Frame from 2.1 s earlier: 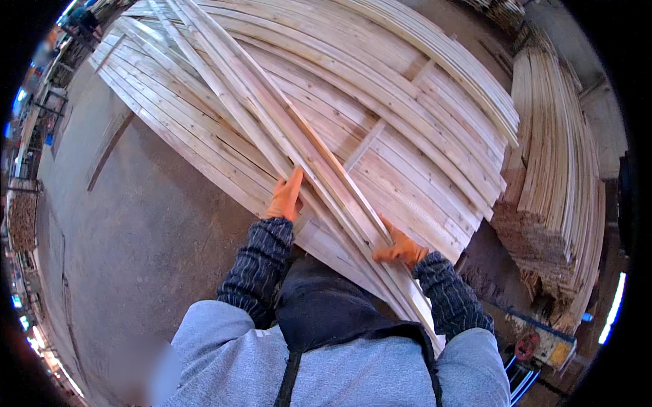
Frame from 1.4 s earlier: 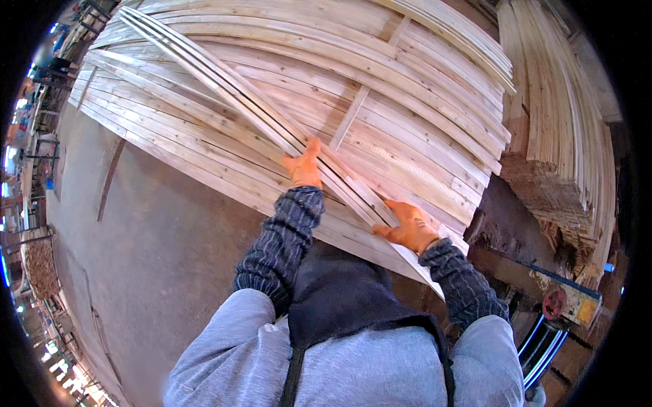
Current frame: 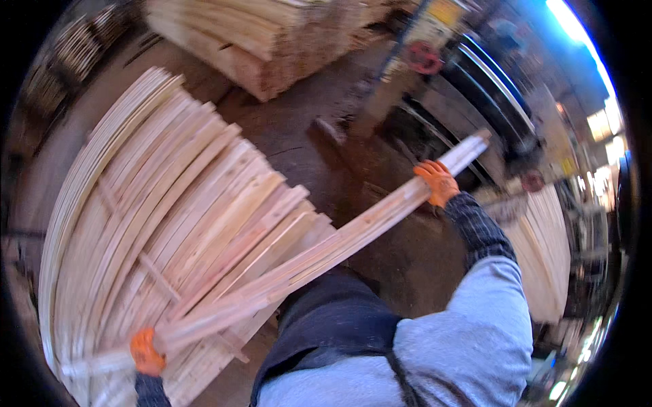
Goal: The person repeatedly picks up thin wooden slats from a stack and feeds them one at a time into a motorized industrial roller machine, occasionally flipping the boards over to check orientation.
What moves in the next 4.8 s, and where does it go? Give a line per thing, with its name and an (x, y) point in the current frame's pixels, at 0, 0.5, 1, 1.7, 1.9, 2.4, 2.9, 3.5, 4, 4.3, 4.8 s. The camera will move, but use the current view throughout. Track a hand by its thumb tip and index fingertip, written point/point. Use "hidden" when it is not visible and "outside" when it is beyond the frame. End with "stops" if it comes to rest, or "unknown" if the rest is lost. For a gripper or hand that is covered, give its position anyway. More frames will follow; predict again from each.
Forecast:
bundle of long wooden slats: (295, 270) (380, 248) (383, 275) (345, 306) (344, 298) (341, 286) (355, 281) (380, 255) hidden hidden hidden
bundle of long wooden slats: (209, 285) (209, 285) (209, 285) (209, 285) (209, 285) (209, 285) (209, 285) (209, 285) (209, 285) (165, 341) (168, 337)
left hand: (161, 354)/(150, 332) (290, 338)/(283, 314) (365, 317)/(350, 296) (348, 314)/(329, 298) (348, 313)/(328, 292) (308, 335)/(288, 322) (290, 363)/(266, 351) (362, 291)/(348, 269) (194, 335)/(186, 346) (177, 331)/(184, 343) (176, 326)/(188, 337)
right hand: (430, 195)/(416, 169) (434, 202)/(417, 180) (429, 228)/(406, 220) (397, 255)/(372, 256) (384, 264)/(358, 261) (407, 223)/(384, 212) (398, 243)/(369, 233) (237, 211)/(216, 190) (171, 196)/(155, 190) (213, 242)/(193, 240) (237, 264)/(211, 265)

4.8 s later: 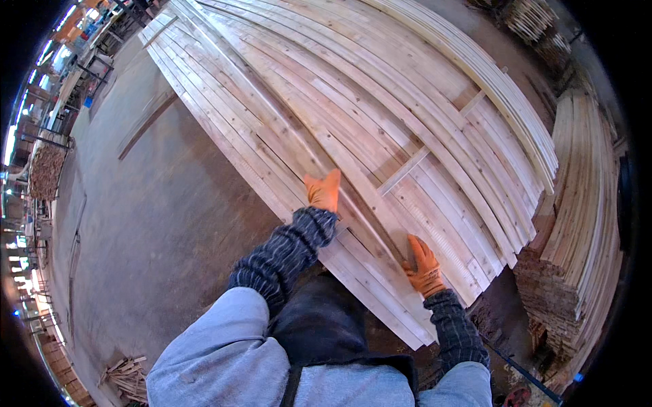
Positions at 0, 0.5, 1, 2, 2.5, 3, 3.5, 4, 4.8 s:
bundle of long wooden slats: (324, 161) (330, 148) (312, 158) (300, 147) (357, 222) (394, 355) (407, 395) (405, 401) outside
left hand: (334, 170)/(309, 173) (350, 166)/(328, 170) (347, 175)/(337, 181) (342, 207)/(348, 183) (284, 152)/(304, 122) (285, 215)/(303, 206) (346, 340)/(366, 330) (324, 335)/(345, 327) (335, 338)/(349, 330)
right hand: (408, 263)/(411, 237) (421, 251)/(424, 226) (403, 261)/(404, 247) (348, 230)/(367, 198) (433, 359)/(455, 338) outside/(437, 398) (408, 405)/(430, 393) (410, 403)/(427, 391) (384, 389)/(398, 376)

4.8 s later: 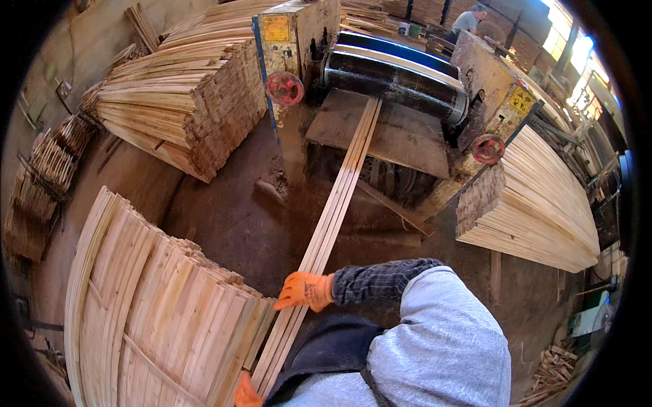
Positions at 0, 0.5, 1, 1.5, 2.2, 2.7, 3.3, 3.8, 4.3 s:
bundle of long wooden slats: (314, 265) (313, 233) (304, 253) (272, 262) (259, 220) hidden hidden hidden hidden
bundle of long wooden slats: (114, 326) (114, 326) (114, 326) (114, 326) (114, 326) (118, 347) (137, 390) (142, 379) (145, 378)
single long wooden slat: hidden hidden hidden hidden hidden hidden (95, 388) (93, 376) (93, 375)
left hand: (257, 380)/(244, 372) (245, 403)/(239, 401) (263, 373)/(237, 363) (272, 329)/(248, 316) (185, 365)/(167, 369) (168, 360)/(153, 364) (161, 378)/(165, 396) (152, 385)/(157, 390) (154, 370)/(166, 390)
right hand: (309, 305)/(274, 307) (317, 268)/(281, 268) (288, 326)/(250, 331) (275, 322)/(249, 315) (202, 289)/(195, 277) (116, 277)/(116, 267) (166, 333)/(155, 320) (163, 318)/(139, 311) (180, 324)/(155, 317)

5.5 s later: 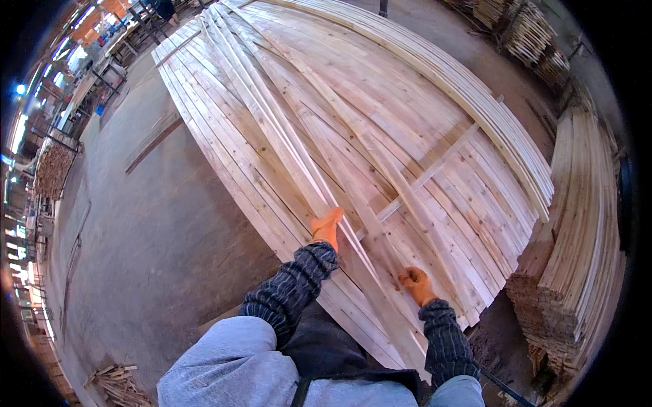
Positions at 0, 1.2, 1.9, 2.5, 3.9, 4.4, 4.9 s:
bundle of long wooden slats: (311, 183) (309, 170) (310, 180) (299, 144) (246, 60) stops
left hand: (338, 210)/(331, 211) (345, 229)/(361, 232) (338, 229)/(318, 203) (202, 275)/(192, 261) (147, 82)/(151, 76) (193, 32)/(199, 26) (197, 29)/(201, 26)
right hand: (398, 276)/(397, 276) (364, 293)/(385, 256) (365, 288)/(387, 258) (351, 248)/(370, 218) (223, 49)/(233, 38) (220, 48)/(228, 35) (207, 65)/(211, 53)

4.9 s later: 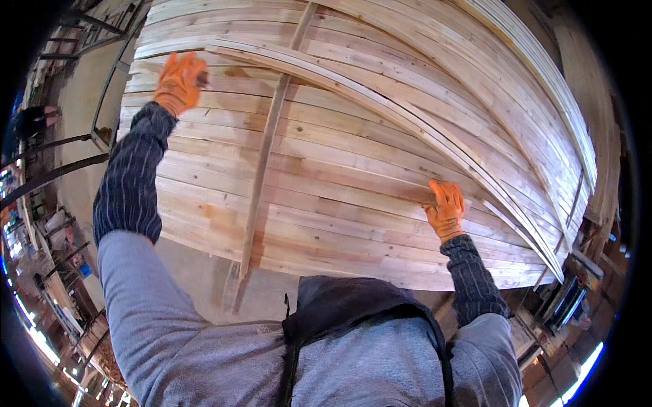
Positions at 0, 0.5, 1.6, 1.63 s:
short finger-jointed slat piece: (202, 77) (379, 217) (412, 286) (413, 287)
left hand: (196, 84)/(205, 69) (269, 215)/(304, 186) (313, 293)/(345, 266) (314, 293)/(345, 267)
right hand: (428, 207)/(431, 184) (465, 240)/(468, 217) (499, 280)/(501, 266) (499, 281)/(502, 267)

